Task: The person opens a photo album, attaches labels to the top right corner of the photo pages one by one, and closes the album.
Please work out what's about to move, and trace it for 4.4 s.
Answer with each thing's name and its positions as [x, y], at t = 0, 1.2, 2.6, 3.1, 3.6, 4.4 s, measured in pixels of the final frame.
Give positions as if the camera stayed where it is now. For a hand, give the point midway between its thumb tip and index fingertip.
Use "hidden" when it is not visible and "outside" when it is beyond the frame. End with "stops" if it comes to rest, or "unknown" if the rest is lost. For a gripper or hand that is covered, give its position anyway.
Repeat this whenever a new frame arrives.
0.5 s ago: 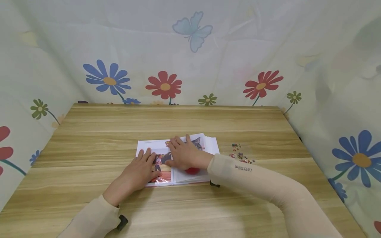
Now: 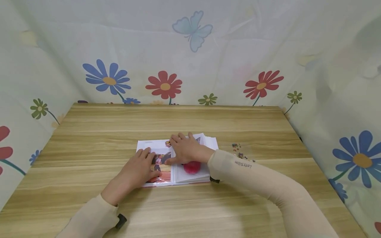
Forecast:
left hand: [155, 162] [164, 147] [193, 148] [205, 150] [217, 155] [227, 158]
right hand: [165, 149] [190, 129] [228, 137] [235, 141] [238, 146] [237, 151]

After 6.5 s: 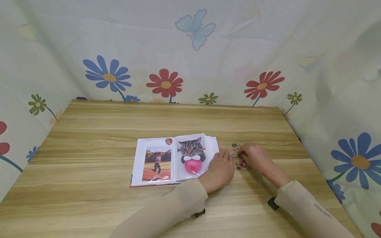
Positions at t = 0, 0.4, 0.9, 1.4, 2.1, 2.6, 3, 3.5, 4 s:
small dark and yellow sticker: hidden hidden hidden [243, 158] [243, 159] [244, 159] [244, 159] [257, 155] [253, 152]
right hand: [236, 153] [236, 153] [238, 153] [240, 155] [240, 156] [241, 157] [241, 158] [250, 154] [251, 151]

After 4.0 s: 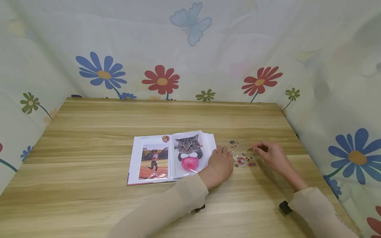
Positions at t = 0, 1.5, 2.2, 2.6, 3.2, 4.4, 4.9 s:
small dark and yellow sticker: [251, 149] [245, 141] [234, 137] [224, 135] [212, 137] [198, 136] [197, 137]
left hand: [223, 157] [221, 153] [201, 148] [191, 148] [187, 154] [189, 157] [189, 157]
right hand: [249, 148] [242, 139] [230, 134] [220, 132] [207, 134] [193, 132] [192, 133]

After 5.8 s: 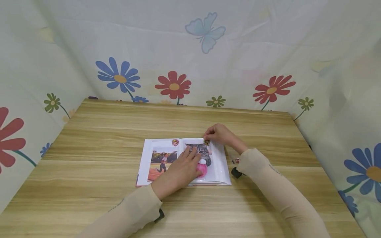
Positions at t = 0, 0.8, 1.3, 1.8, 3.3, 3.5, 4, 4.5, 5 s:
right hand: [201, 137] [203, 141] [201, 147] [201, 144] [202, 146] [201, 150] [202, 145] [205, 142] [201, 151]

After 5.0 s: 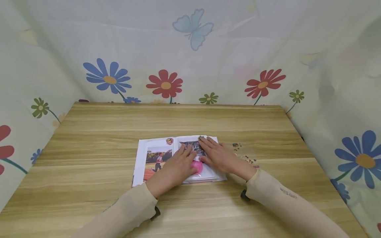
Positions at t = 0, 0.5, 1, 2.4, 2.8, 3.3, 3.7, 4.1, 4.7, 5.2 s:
right hand: [195, 149] [195, 148] [195, 147] [196, 148] [197, 144] [199, 138] [203, 135] [203, 135] [202, 133] [200, 134]

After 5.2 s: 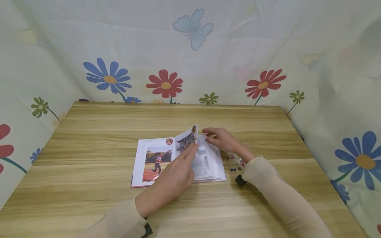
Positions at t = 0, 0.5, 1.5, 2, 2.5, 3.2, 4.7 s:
left hand: [191, 156] [176, 147] [152, 156] [151, 164] [151, 165] [151, 166] [194, 152]
right hand: [200, 134] [198, 141] [198, 141] [198, 142] [198, 142] [198, 139] [230, 143]

